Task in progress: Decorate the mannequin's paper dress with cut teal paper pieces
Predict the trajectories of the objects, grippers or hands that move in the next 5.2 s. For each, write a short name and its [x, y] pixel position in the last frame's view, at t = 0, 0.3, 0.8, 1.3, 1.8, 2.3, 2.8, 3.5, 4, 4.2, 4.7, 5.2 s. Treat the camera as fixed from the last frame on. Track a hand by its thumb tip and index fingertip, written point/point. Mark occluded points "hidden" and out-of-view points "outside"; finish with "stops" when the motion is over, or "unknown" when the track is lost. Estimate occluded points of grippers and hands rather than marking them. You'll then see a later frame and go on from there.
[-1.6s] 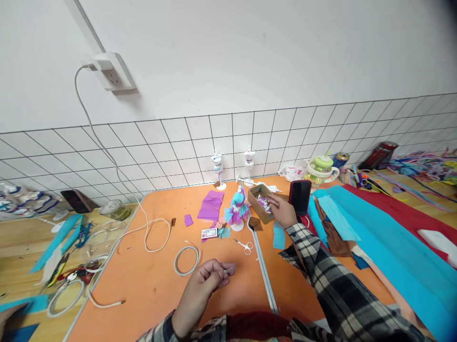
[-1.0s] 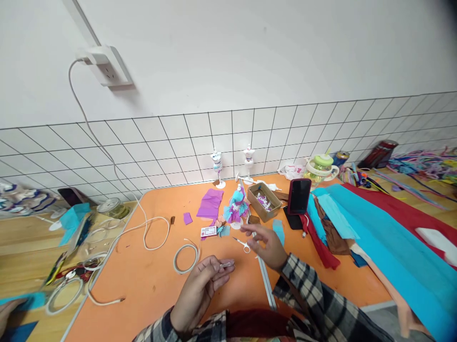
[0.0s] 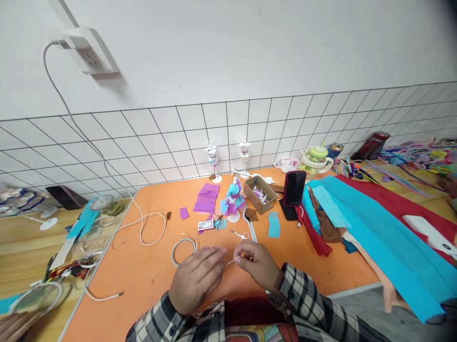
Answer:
small teal paper piece: [221, 224] [221, 224] [221, 224] [221, 224] [221, 224] [221, 224] [221, 224] [221, 224] [230, 248] [231, 254] stops
thin strip of white tape: [230, 262] [233, 253] [234, 257] [233, 252] [236, 250] [244, 237] [254, 245] [254, 247] hidden hidden hidden hidden
left hand: [219, 270]/[227, 265] [206, 245]/[211, 235] [233, 251]/[234, 258] [226, 254]/[228, 255] [226, 253]/[227, 242] [226, 256]/[229, 249] [237, 263]/[241, 253] [215, 239]/[219, 234] [220, 254]/[228, 249] [221, 264]/[232, 257] [235, 266]/[236, 263] [234, 268]/[236, 268]
right hand: [235, 259]/[236, 264] [240, 253]/[240, 256] [240, 257]/[237, 259] [244, 249]/[240, 246] [242, 250]/[241, 253] [248, 239]/[245, 238] [259, 242]/[257, 243] [263, 241]/[258, 238] [246, 256]/[239, 254] [236, 263]/[232, 262] [239, 263]/[235, 264] [239, 265]/[236, 263]

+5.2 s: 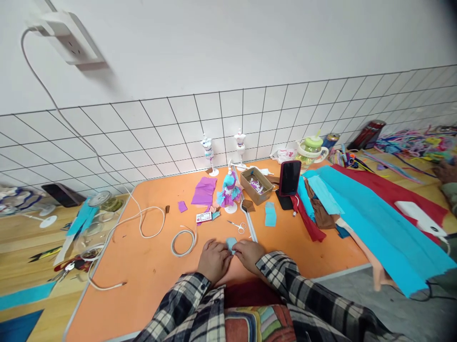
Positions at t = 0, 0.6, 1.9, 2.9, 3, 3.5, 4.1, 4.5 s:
left hand: [231, 256]/[233, 256] [229, 252]/[229, 256] [232, 251]/[232, 254] [231, 251]/[234, 251] [230, 251]/[234, 252] [232, 252]/[234, 252] [236, 256]/[237, 245] [231, 252]/[234, 253]

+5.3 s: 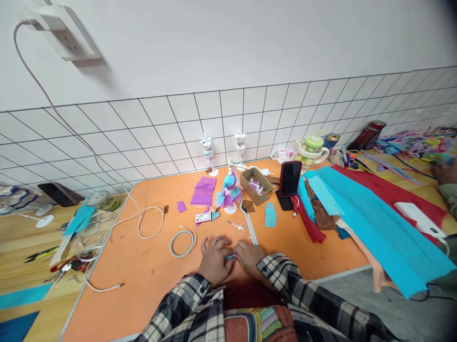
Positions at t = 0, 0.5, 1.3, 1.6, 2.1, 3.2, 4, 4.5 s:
small teal paper piece: [230, 256] [228, 255] [225, 252] [226, 252] [227, 253] [232, 247] stops
left hand: [232, 259]/[236, 257] [230, 257]/[235, 260] [223, 252]/[227, 254] [224, 253]/[228, 255] [226, 254]/[229, 256] [230, 247]/[233, 252] stops
right hand: [236, 254]/[236, 254] [235, 256]/[236, 256] [278, 222]/[275, 221] [256, 236]/[254, 234] [255, 234]/[251, 234] [232, 248]/[234, 250] [232, 248]/[234, 245] [231, 249]/[235, 247]

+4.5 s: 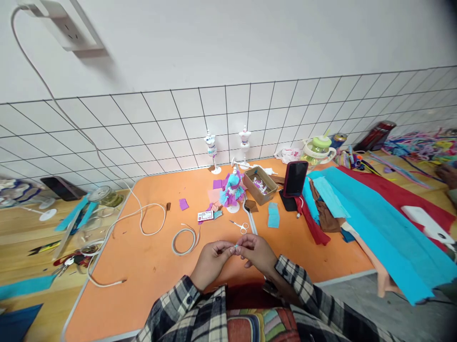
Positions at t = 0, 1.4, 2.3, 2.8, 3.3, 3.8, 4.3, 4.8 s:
small teal paper piece: [236, 248] [239, 262] [228, 237] [231, 238] [231, 242] [237, 255] [231, 249] [231, 242]
left hand: [236, 248]/[238, 251] [236, 268]/[239, 274] [226, 240]/[225, 241] [229, 239]/[230, 240] [231, 242]/[232, 243] [236, 255]/[234, 258] [231, 248]/[229, 255] [229, 244]/[232, 246]
right hand: [234, 250]/[238, 247] [242, 263]/[242, 262] [225, 243]/[229, 244] [231, 241]/[232, 242] [234, 243]/[234, 243] [236, 254]/[237, 251] [236, 251]/[236, 254] [233, 241]/[232, 241]

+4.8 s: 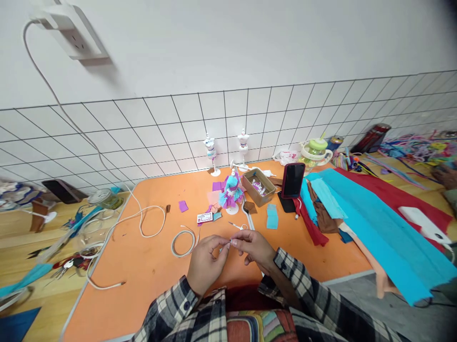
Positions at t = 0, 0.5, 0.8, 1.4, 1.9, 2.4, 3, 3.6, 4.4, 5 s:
small teal paper piece: [229, 243] [230, 243] [231, 243] [231, 248] [232, 250] [231, 245] [233, 248] [233, 247] [221, 199] [224, 197]
left hand: [228, 245]/[230, 246] [226, 246]/[228, 247] [226, 245]/[229, 246] [229, 245]/[231, 253] [230, 247]/[231, 253] [229, 244]/[231, 248] [232, 246]/[234, 247] [238, 251]/[234, 253] [219, 201]/[219, 188] [225, 199]/[226, 192]
right hand: [231, 242]/[231, 242] [228, 246]/[231, 248] [226, 245]/[230, 247] [231, 247]/[230, 241] [240, 237]/[236, 236] [235, 251]/[235, 250] [238, 248]/[234, 237] [235, 241]/[233, 232] [232, 204]/[232, 204] [233, 200]/[233, 200]

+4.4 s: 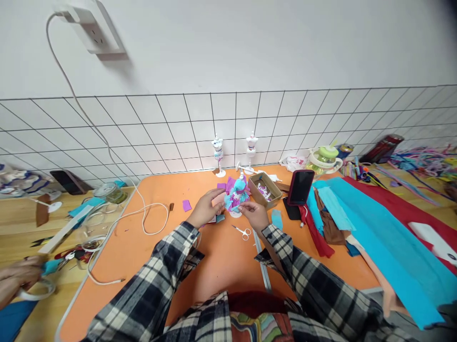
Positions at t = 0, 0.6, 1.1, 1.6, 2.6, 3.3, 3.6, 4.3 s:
left hand: [225, 203]/[226, 190] [231, 201]/[233, 194] [234, 202]/[234, 192] [235, 202]/[235, 191] [236, 201]/[236, 189] [235, 200]/[235, 190] [234, 200]/[233, 190] [233, 200]/[232, 196]

